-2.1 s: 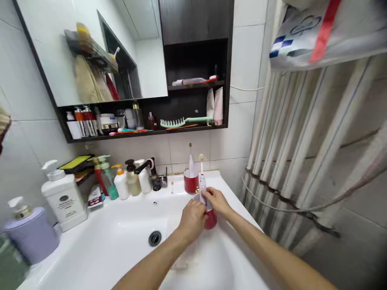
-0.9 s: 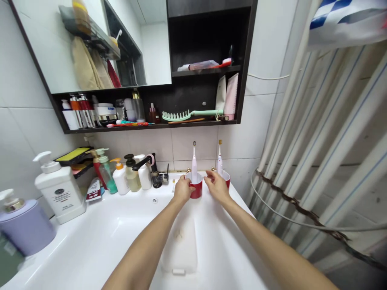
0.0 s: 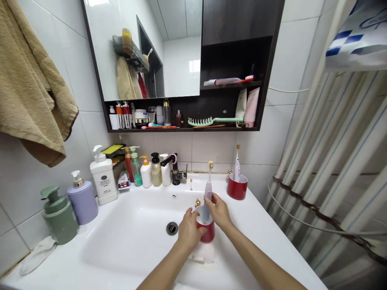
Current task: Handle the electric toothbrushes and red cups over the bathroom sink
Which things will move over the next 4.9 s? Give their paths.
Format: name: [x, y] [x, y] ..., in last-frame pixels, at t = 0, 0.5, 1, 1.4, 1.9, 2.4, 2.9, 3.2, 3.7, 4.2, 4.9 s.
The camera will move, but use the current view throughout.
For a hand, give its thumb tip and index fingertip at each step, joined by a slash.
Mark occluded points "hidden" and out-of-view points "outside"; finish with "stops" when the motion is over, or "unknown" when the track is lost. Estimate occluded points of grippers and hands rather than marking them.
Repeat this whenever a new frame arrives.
red cup with gold ornament: [206, 228] [206, 218] stops
pink-blue electric toothbrush: [207, 201] [209, 234] [201, 225] [199, 224] [200, 226] [211, 220] [209, 216] [207, 219] [204, 238] [207, 237] [207, 231]
white toothbrush head with yellow bristles: [210, 171] [185, 191] [181, 192] [180, 192] [179, 194] [192, 182] [197, 184] stops
white toothbrush head with yellow bristles: [191, 184] [191, 184] [191, 184] [191, 184] [191, 184] [191, 184] [192, 180] [192, 182] [182, 189] [184, 187] [186, 187]
left hand: [202, 229]/[200, 217] [191, 196]/[193, 198] [187, 198]/[188, 198] [186, 199]/[187, 198] [183, 199]/[185, 198] [198, 188]/[198, 188] [194, 186]/[194, 185] [192, 188]/[192, 190] [187, 194]/[187, 197] [188, 192]/[190, 195] [192, 193]/[194, 196]
right hand: [207, 197]/[205, 195] [203, 227]/[198, 230] [200, 229]/[198, 230] [200, 231]/[198, 232] [202, 233]/[200, 237] [210, 218]/[205, 217] [209, 220]/[204, 219] [208, 223]/[203, 222] [201, 232]/[196, 232] [203, 225]/[199, 232] [204, 228]/[200, 227]

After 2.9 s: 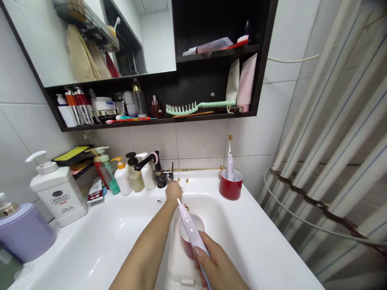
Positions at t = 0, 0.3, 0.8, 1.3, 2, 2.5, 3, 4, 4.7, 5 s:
red cup with gold ornament: [190, 237] [190, 237] [190, 237] [190, 237] [190, 237] [190, 237] [190, 237] [196, 245] [206, 184] [205, 184]
pink-blue electric toothbrush: [194, 236] [192, 239] [189, 267] [191, 273] [192, 257] [196, 262] [192, 256] [191, 209] [203, 162] [203, 164]
white toothbrush head with yellow bristles: [178, 181] [176, 186] [159, 202] [159, 201] [162, 200] [164, 202] [164, 198] [189, 179] [204, 143] [204, 142]
left hand: [180, 189]/[180, 187] [176, 194]/[176, 196] [166, 206]/[166, 210] [167, 204]/[169, 209] [172, 206]/[174, 210] [174, 208]/[177, 215] [174, 206]/[178, 214] [190, 246]/[193, 243] [204, 183]/[206, 181] [200, 178]/[201, 168]
right hand: [193, 246]/[188, 240] [192, 251]/[187, 246] [180, 268]/[176, 264] [181, 263]/[177, 271] [185, 263]/[182, 255] [187, 260]/[184, 260] [183, 259]/[181, 255] [187, 210]/[186, 214] [201, 165]/[200, 164] [204, 160]/[204, 157]

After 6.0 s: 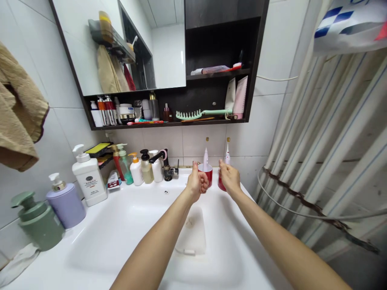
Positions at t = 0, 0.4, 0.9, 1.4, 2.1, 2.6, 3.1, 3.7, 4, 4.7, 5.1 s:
red cup with gold ornament: [222, 182] [229, 185] [201, 211] [203, 219] [198, 215] stops
pink-blue cartoon electric toothbrush: [227, 159] [232, 168] [212, 195] [215, 202] [192, 208] [190, 223] [191, 226] [189, 221] [193, 219] [200, 205] [197, 218]
white toothbrush head with yellow bristles: [189, 179] [189, 179] [189, 179] [189, 179] [189, 179] [189, 179] [189, 179] [189, 179] [189, 179] [185, 176] [178, 177]
white toothbrush head with yellow bristles: [228, 144] [233, 147] [207, 165] [208, 178] [165, 174] [172, 179] [170, 184] [167, 186] [174, 182] [181, 179] [181, 179]
left hand: [194, 162]/[204, 180] [204, 184]/[206, 195] [208, 182]/[206, 182] [218, 203]/[213, 198] [177, 186]/[178, 185] [177, 187]/[180, 188] [177, 190]/[178, 191] [175, 192]/[176, 192] [178, 187]/[178, 188] [189, 183]/[189, 182] [180, 184]/[182, 186]
right hand: [219, 162]/[220, 174] [228, 181]/[229, 182] [199, 217]/[201, 214] [199, 222]/[200, 213] [204, 223]/[199, 211] [191, 221]/[186, 220] [189, 223]/[188, 231] [190, 227]/[189, 232] [194, 224]/[192, 228] [200, 215]/[196, 217] [198, 221]/[194, 221]

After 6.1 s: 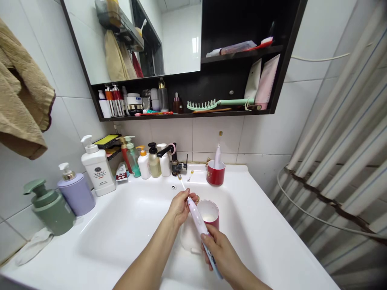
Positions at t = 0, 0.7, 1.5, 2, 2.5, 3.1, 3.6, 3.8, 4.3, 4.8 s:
red cup with gold ornament: [210, 216] [210, 216] [210, 216] [213, 227] [236, 225] [248, 182] [243, 178] stops
red cup with gold ornament: [215, 173] [215, 173] [215, 173] [215, 173] [215, 173] [215, 173] [218, 176] [214, 187] [206, 222] [204, 213]
pink-blue cartoon electric toothbrush: [202, 231] [204, 229] [207, 234] [211, 195] [229, 192] [248, 160] [241, 160] stops
pink-blue electric toothbrush: [218, 157] [218, 157] [218, 157] [218, 157] [218, 157] [218, 157] [218, 159] [214, 169] [204, 198] [212, 221]
white toothbrush head with yellow bristles: [182, 183] [187, 180] [192, 177] [211, 163] [225, 161] [250, 139] [243, 139] stops
white toothbrush head with yellow bristles: [220, 138] [220, 138] [220, 138] [220, 138] [220, 138] [220, 138] [220, 139] [218, 146] [204, 169] [188, 176]
left hand: [191, 190]/[189, 194] [193, 188]/[196, 193] [196, 186]/[200, 191] [211, 227]/[214, 223] [231, 222]/[235, 227] [243, 179]/[246, 181] [217, 176]/[217, 174] [212, 190]/[214, 187] [202, 224]/[204, 223] [193, 189]/[197, 188]
right hand: [201, 232]/[197, 225] [203, 230]/[198, 224] [202, 222]/[199, 228] [208, 193]/[206, 194] [226, 192]/[224, 196] [244, 163]/[243, 163] [249, 159]/[249, 156] [229, 174]/[229, 168] [202, 196]/[201, 198] [204, 212]/[200, 206]

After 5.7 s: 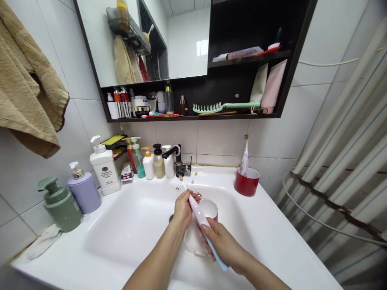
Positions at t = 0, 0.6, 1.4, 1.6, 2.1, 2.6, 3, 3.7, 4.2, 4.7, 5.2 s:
pink-blue electric toothbrush: [207, 230] [206, 230] [201, 219] [207, 222] [212, 212] [213, 220] [205, 235] [208, 234] [208, 230] [209, 234] [210, 237]
white toothbrush head with yellow bristles: [183, 184] [182, 184] [180, 183] [187, 181] [205, 174] [203, 177] stops
white toothbrush head with yellow bristles: [195, 176] [195, 176] [195, 176] [195, 176] [193, 174] [192, 172] [181, 184] [186, 183] [188, 182] [190, 181] [193, 181]
left hand: [191, 190]/[192, 193] [189, 190]/[190, 192] [184, 189]/[185, 190] [188, 183]/[191, 185] [204, 178]/[201, 178] [194, 179]/[195, 182] [188, 188]/[187, 191] [193, 189]/[194, 193] [196, 190]/[197, 194] [198, 190]/[198, 194] [200, 189]/[201, 194]
right hand: [202, 223]/[201, 231] [202, 222]/[200, 231] [204, 229]/[203, 234] [208, 224]/[206, 231] [213, 215]/[207, 215] [212, 217]/[207, 219] [203, 230]/[199, 231] [205, 225]/[201, 231] [204, 225]/[201, 225] [205, 224]/[202, 231] [204, 224]/[201, 231]

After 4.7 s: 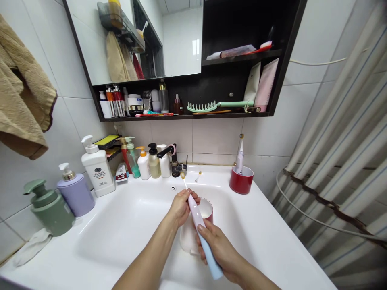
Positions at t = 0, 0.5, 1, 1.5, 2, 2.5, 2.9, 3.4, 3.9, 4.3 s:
red cup with gold ornament: [241, 180] [241, 180] [241, 180] [241, 180] [241, 180] [241, 180] [241, 180] [241, 180] [239, 196] [208, 224]
red cup with gold ornament: [205, 213] [205, 213] [205, 222] [215, 192] [218, 176] stops
pink-blue cartoon electric toothbrush: [239, 161] [239, 161] [239, 161] [239, 161] [239, 161] [239, 161] [239, 161] [239, 161] [245, 173] [213, 191]
pink-blue electric toothbrush: [203, 234] [204, 237] [206, 192] [212, 171] [216, 157] stops
white toothbrush head with yellow bristles: [241, 141] [241, 141] [241, 141] [241, 141] [241, 141] [241, 141] [241, 141] [241, 141] [249, 147] [215, 166]
white toothbrush head with yellow bristles: [184, 180] [187, 180] [210, 155] [213, 147] [218, 139] stops
left hand: [192, 189]/[192, 193] [195, 189]/[195, 193] [201, 225]/[204, 218] [212, 192]/[213, 190] [215, 174]/[216, 173] [209, 162]/[201, 148] [212, 158]/[211, 149] [198, 163]/[212, 184] [208, 181]/[209, 186] [216, 198]/[217, 194]
right hand: [199, 224]/[196, 230] [198, 223]/[195, 231] [203, 186]/[203, 185] [209, 172]/[209, 172] [214, 159]/[214, 158] [224, 157]/[229, 143] [227, 163]/[224, 151] [237, 163]/[239, 175] [238, 194]/[241, 196] [207, 219]/[206, 217]

